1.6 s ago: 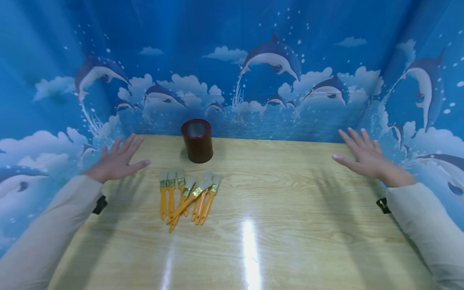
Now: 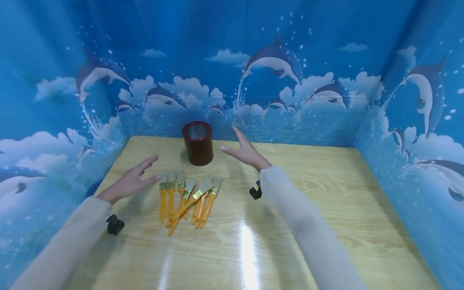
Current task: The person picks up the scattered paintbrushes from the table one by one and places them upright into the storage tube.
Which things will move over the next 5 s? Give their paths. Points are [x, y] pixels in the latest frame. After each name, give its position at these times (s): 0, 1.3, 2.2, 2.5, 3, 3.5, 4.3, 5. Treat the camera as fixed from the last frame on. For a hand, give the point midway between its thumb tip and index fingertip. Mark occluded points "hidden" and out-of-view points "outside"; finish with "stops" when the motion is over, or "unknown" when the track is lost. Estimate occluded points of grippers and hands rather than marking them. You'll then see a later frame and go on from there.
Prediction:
dark red cylindrical storage tube: [198, 144] [198, 144] [199, 144] [199, 145] [203, 148] [209, 151] [211, 151] [219, 153]
right hand: [226, 135] [197, 144] [199, 142] [199, 143] [202, 147] [209, 151] [205, 147] [219, 155]

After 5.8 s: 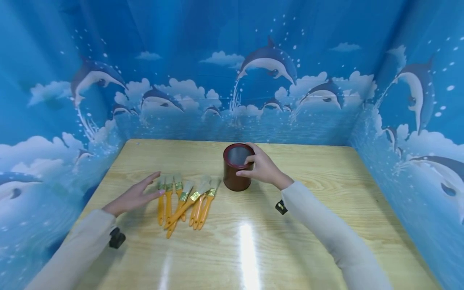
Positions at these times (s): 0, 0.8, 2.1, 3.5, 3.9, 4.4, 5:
dark red cylindrical storage tube: [238, 168] [248, 189] stops
yellow-handled paintbrush: [161, 200] [161, 200] [161, 200] [159, 199] [151, 195] [175, 160] [219, 146]
right hand: [241, 172] [254, 199] [252, 184] stops

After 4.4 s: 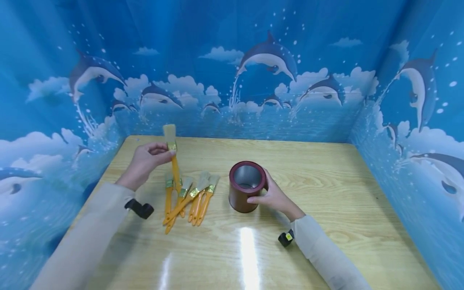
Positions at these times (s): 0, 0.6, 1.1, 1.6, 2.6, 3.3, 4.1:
yellow-handled paintbrush: [174, 157] [217, 143] [237, 159] [238, 169] [249, 179] stops
left hand: [172, 150] [215, 141] [236, 156] [237, 166] [189, 159] [166, 169] [165, 185]

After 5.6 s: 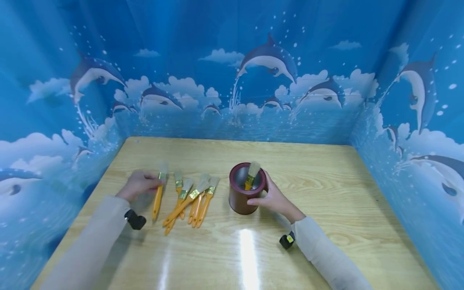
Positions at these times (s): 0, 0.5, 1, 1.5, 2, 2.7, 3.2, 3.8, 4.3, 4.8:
yellow-handled paintbrush: [160, 189] [170, 173] [184, 156] [204, 146] [228, 151] [244, 178] stops
left hand: [162, 182] [167, 165] [180, 150] [201, 143] [224, 148] [235, 165] [209, 163] [186, 172] [190, 189] [194, 194]

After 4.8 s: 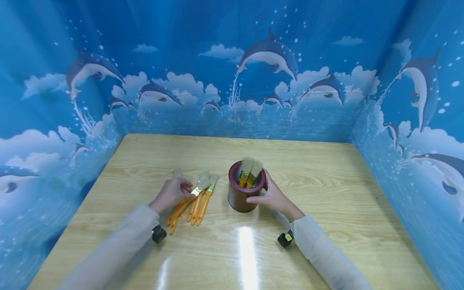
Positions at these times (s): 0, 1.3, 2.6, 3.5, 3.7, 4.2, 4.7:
yellow-handled paintbrush: [190, 197] [194, 178] [227, 149] [237, 164] [237, 169] [241, 173] [241, 173]
left hand: [193, 192] [192, 168] [223, 143] [237, 159] [237, 160] [215, 158] [188, 165]

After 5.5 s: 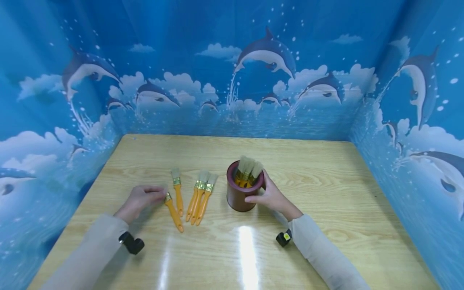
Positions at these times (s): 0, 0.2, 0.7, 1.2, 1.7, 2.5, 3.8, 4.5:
yellow-handled paintbrush: [171, 206] [171, 206] [171, 206] [168, 208] [163, 207] [164, 172] [228, 150] [234, 169]
left hand: [164, 193] [164, 198] [166, 201] [167, 201] [165, 201] [166, 164] [226, 148] [234, 163]

